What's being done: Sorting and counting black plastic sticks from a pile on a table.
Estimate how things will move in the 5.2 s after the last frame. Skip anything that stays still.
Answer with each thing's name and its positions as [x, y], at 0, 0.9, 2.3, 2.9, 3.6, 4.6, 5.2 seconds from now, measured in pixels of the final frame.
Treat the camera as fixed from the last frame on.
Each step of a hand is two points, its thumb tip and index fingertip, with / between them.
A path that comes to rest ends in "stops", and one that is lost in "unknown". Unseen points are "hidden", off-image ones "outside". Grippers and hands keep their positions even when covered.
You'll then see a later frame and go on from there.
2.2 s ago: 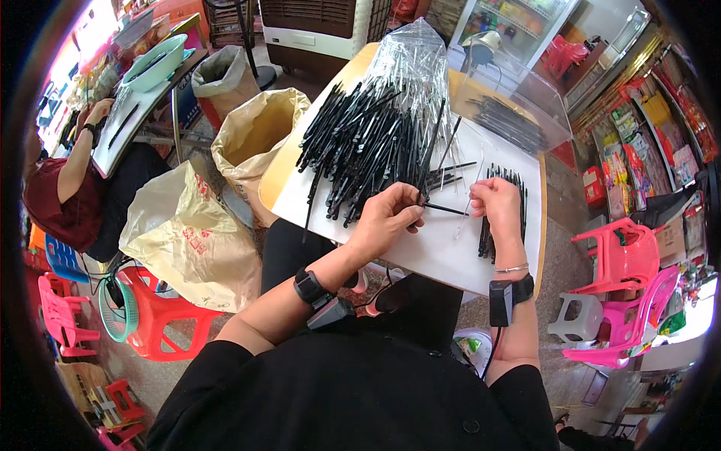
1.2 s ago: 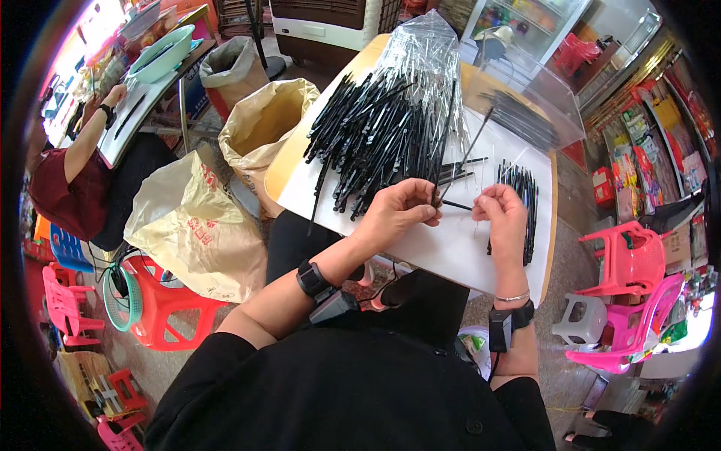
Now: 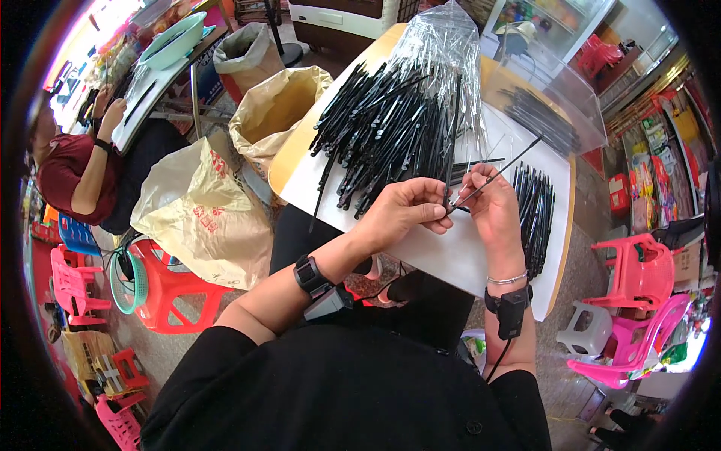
black folding plastic stick: [453, 152] [463, 151] [461, 151] [440, 188] [471, 200] [469, 185] [466, 182]
thin metal wire: [481, 169] [479, 180] [483, 166] [497, 171] [484, 192] [478, 172] [474, 171]
left hand: [442, 207]/[447, 196] [443, 211]/[449, 198] [443, 213]/[449, 202] [432, 190]/[425, 194] [446, 201]/[442, 203] [458, 199]/[457, 196] [458, 196]/[460, 191]
right hand: [477, 174]/[475, 170] [472, 178]/[467, 175] [477, 173]/[474, 172] [467, 197]/[464, 171] [465, 194]/[463, 192] [481, 177]/[471, 173] [472, 178]/[466, 168]

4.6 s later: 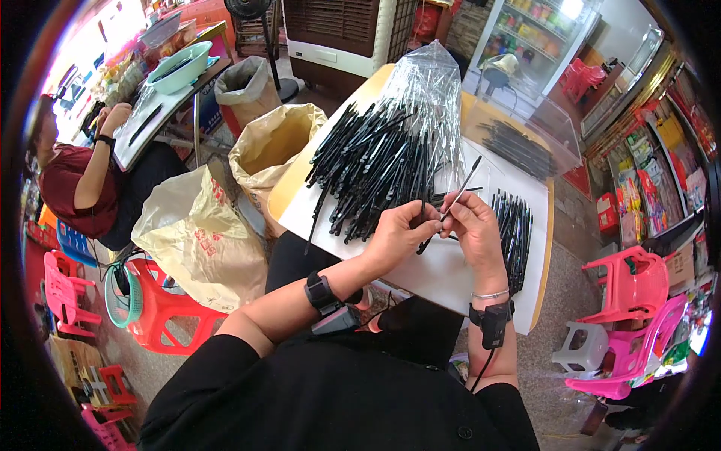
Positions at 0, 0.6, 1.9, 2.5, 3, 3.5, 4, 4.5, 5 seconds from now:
black folding plastic stick: [447, 211] [444, 208] [514, 242] hidden hidden hidden hidden hidden hidden
black folding plastic stick: hidden hidden [442, 229] [421, 219] [434, 230] [446, 240] [433, 232] [423, 249] [423, 232]
left hand: [438, 224]/[437, 222] [438, 222]/[440, 218] [439, 225]/[440, 218] [413, 234]/[416, 226] [389, 208]/[399, 214] [400, 238]/[412, 238] [414, 243]/[427, 244] [415, 244]/[428, 232] [401, 229]/[413, 219]
right hand: [458, 203]/[449, 200] [450, 205]/[444, 196] [512, 231]/[523, 229] [473, 230]/[476, 227] [499, 237]/[502, 232] [504, 218]/[508, 201] [430, 227]/[432, 209] [449, 220]/[450, 220] [444, 218]/[444, 222]

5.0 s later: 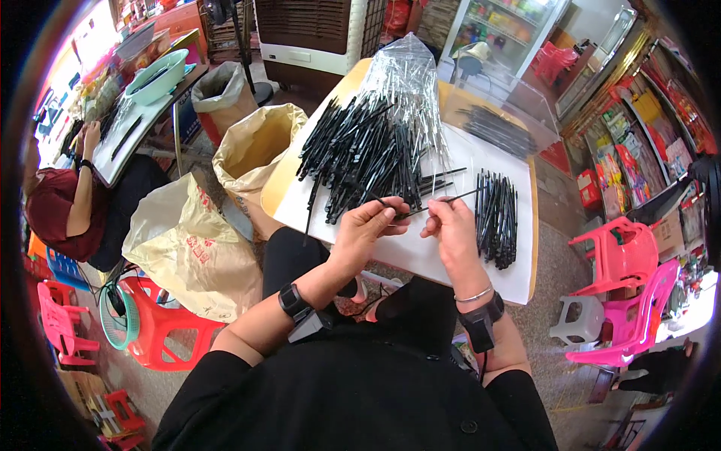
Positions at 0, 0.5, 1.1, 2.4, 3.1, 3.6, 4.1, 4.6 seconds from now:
black folding plastic stick: [417, 211] [419, 181] [421, 165] [429, 166] [433, 170] [424, 168] [422, 169] [429, 171]
thin metal wire: hidden [461, 208] [463, 216] [452, 181] [458, 186] [453, 190] [454, 193] [445, 187]
left hand: [393, 212]/[403, 203] [410, 208]/[414, 206] [417, 215]/[423, 207] [417, 220]/[422, 208] [420, 223]/[424, 216] stops
right hand: [433, 199]/[432, 203] [463, 210]/[469, 214] [465, 224]/[464, 226] [443, 193]/[441, 192] stops

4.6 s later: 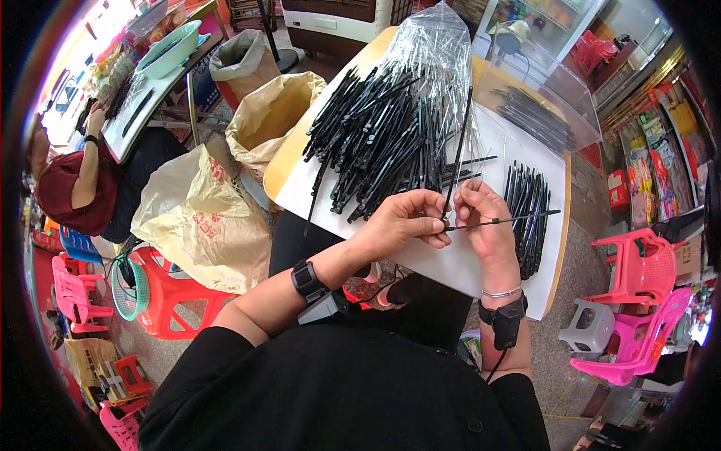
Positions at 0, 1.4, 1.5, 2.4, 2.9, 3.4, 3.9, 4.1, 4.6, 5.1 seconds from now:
black folding plastic stick: [456, 160] [456, 206] [456, 206] [459, 188] [469, 186] [541, 209] hidden hidden hidden hidden
black folding plastic stick: hidden hidden hidden hidden hidden hidden [436, 156] [439, 153] [440, 185] [439, 156]
left hand: [440, 222]/[445, 210] [444, 209]/[442, 216] [443, 208]/[441, 214] [451, 203]/[450, 198] [461, 210]/[459, 196] [465, 230]/[466, 220] [437, 217]/[440, 212] [432, 205]/[436, 205] [437, 211]/[437, 214] [438, 199]/[437, 197]
right hand: [467, 188]/[465, 187] [467, 197]/[464, 191] [471, 193]/[467, 189] [469, 189]/[465, 176] [475, 185]/[474, 167] [533, 208]/[543, 201] [439, 171]/[446, 166] [452, 180]/[454, 172] [451, 203]/[449, 197] [480, 175]/[478, 169]

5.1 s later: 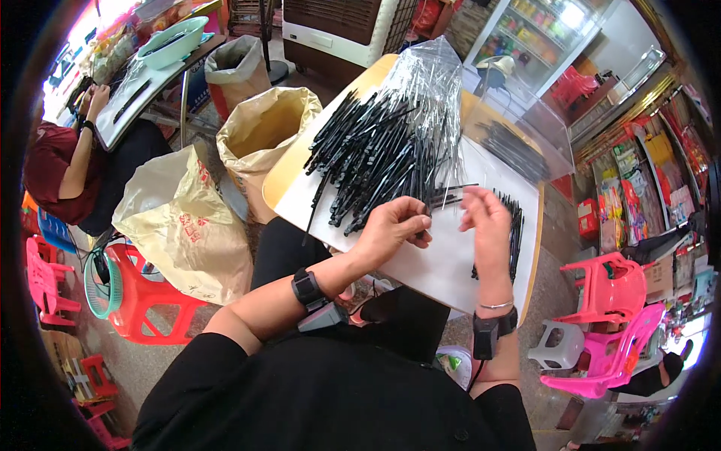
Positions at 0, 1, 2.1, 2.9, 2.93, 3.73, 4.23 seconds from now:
thin metal wire: hidden hidden hidden [479, 243] [479, 245] [481, 268] [464, 251]
right hand: [466, 200]/[464, 195] [471, 201]/[467, 196] [493, 185]/[487, 179] [482, 253]/[480, 243] [480, 253]/[477, 246] [482, 262]/[479, 257] [482, 267]/[475, 259]

